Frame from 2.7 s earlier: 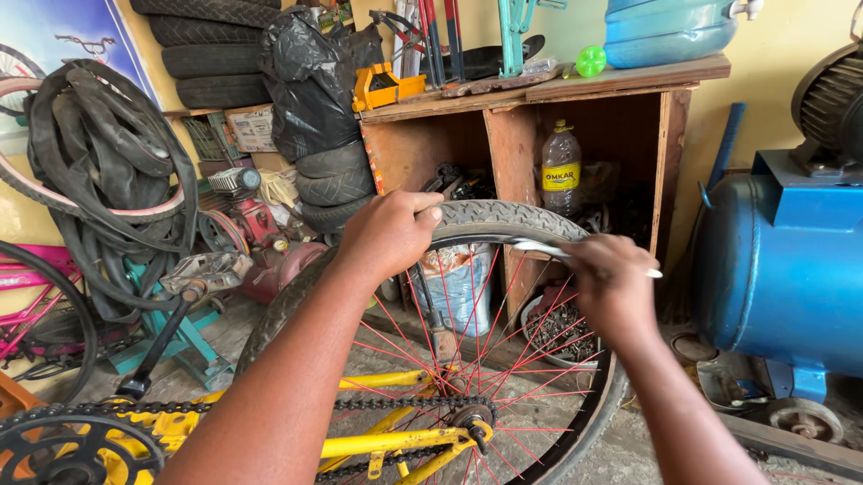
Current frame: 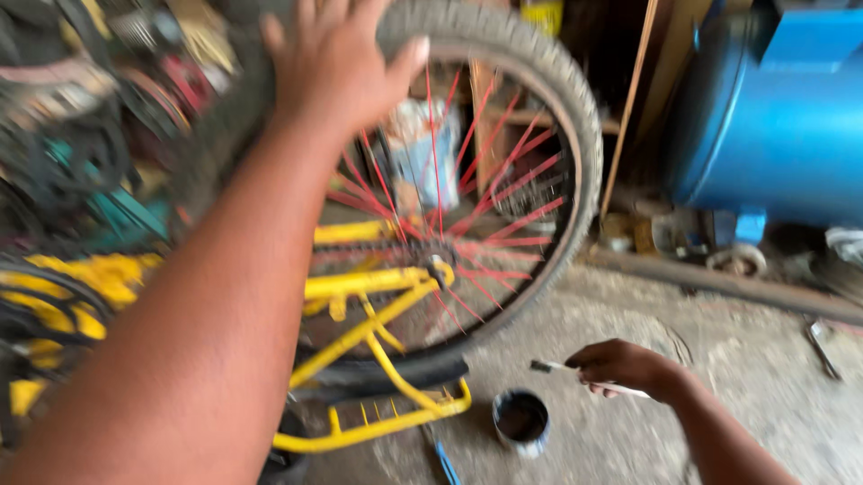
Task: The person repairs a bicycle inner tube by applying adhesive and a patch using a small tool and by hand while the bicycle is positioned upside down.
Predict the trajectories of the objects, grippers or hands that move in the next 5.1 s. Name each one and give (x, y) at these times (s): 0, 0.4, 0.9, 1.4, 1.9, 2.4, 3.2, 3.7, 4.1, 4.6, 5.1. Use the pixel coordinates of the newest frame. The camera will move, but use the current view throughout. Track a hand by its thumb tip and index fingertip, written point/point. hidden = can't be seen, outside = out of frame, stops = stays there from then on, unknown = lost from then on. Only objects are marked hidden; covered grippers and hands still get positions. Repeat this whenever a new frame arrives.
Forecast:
white toothbrush: (591, 380) (539, 174) (438, 131) (426, 136) (381, 155) (380, 156) (417, 142) (443, 132) (418, 135) (418, 146) (387, 149)
bicycle wheel with red spokes: (411, 216) (411, 241) (419, 238) (402, 240) (416, 243) (415, 244) (415, 248) (420, 239) (409, 238) stops
left hand: (414, 52)/(373, 2) (353, 36)/(338, 16) (351, 33)/(357, 2) (304, 77)/(301, 43) (340, 70)/(338, 40) (384, 54)/(379, 25) (409, 47)/(404, 16) (400, 45)/(393, 15) (380, 45)/(376, 19) stops
right hand: (589, 376)/(576, 374) (541, 184)/(531, 173) (441, 146)/(436, 131) (427, 156)/(423, 137) (389, 170)/(384, 154) (386, 172)/(382, 158) (418, 159)/(418, 138) (439, 152)/(442, 132) (416, 155)/(420, 134) (416, 150)/(418, 130) (387, 161)/(391, 141)

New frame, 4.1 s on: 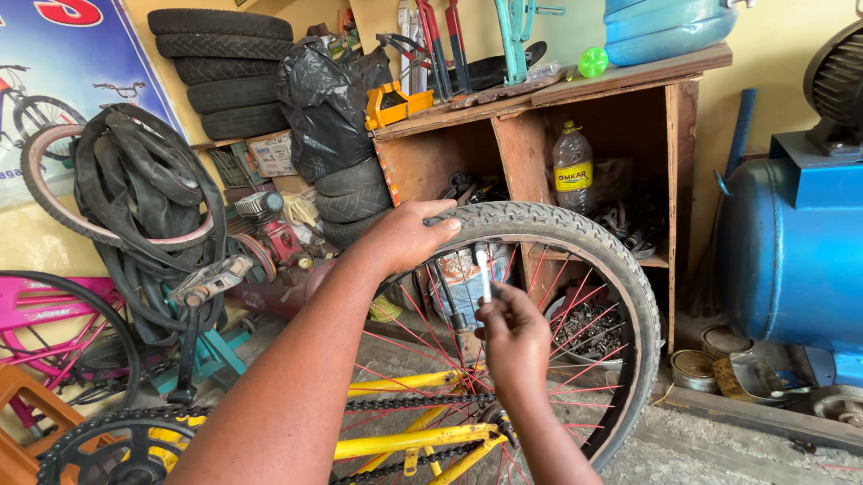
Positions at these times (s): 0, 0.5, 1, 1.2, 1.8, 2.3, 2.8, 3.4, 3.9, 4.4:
white toothbrush: (487, 290) (487, 298) (460, 302) (452, 303) (452, 300) (456, 297) (433, 319) (441, 293) (429, 295) (446, 292)
right hand: (486, 307)/(488, 288) (485, 302)/(486, 285) (460, 312)/(463, 294) (456, 316)/(458, 297) (460, 310)/(462, 293) (461, 311)/(458, 294) (445, 320)/(435, 303) (451, 299)/(428, 292) (449, 298)/(424, 292) (457, 296)/(439, 288)

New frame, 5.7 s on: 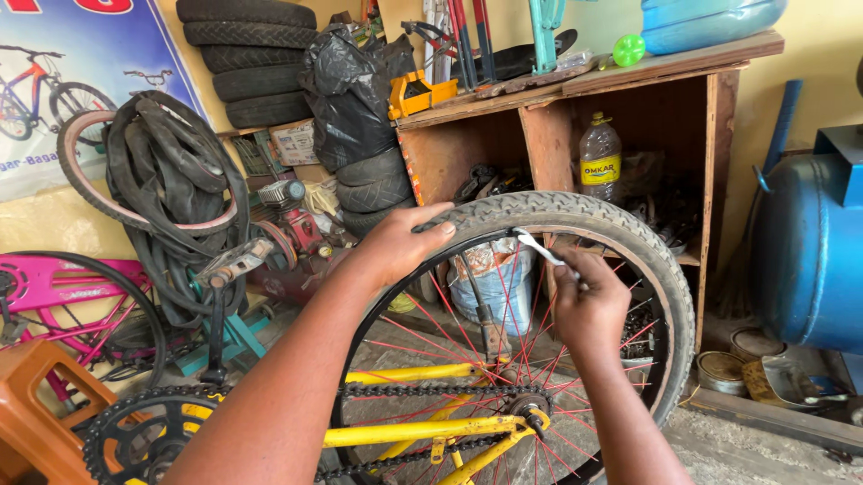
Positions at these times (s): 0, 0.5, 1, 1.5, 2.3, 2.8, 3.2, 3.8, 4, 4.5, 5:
white toothbrush: (554, 260) (532, 268) (568, 267) (526, 264) (554, 259) (555, 256) (534, 261) (574, 252) (569, 261) (554, 270) (557, 278)
left hand: (453, 229)/(451, 206) (450, 230)/(447, 207) (439, 236)/(438, 215) (472, 216)/(471, 197) (467, 215)/(467, 196) (466, 217)/(465, 197) (460, 218)/(460, 199) (420, 234)/(417, 218) (450, 211)/(440, 193) (473, 218)/(470, 196) (478, 217)/(474, 192)
right hand: (554, 268)/(551, 252) (536, 270)/(531, 256) (568, 274)/(567, 261) (538, 269)/(533, 255) (557, 261)/(554, 245) (557, 259)/(549, 245) (536, 264)/(524, 253) (572, 256)/(569, 242) (572, 273)/(572, 259) (561, 277)/(556, 261) (556, 285)/(562, 273)

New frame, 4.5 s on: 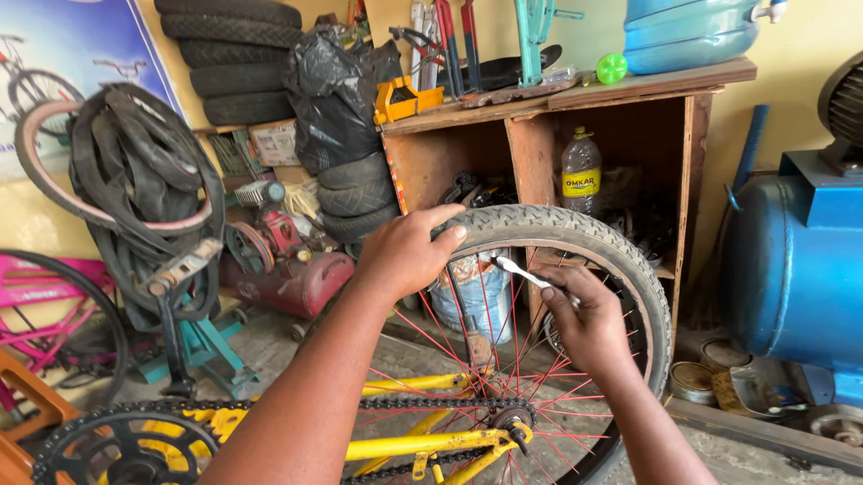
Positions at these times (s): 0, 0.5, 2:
white toothbrush: (541, 283) (544, 291) (575, 257)
right hand: (548, 290)/(543, 274) (544, 298)/(550, 286) (582, 260)/(573, 247)

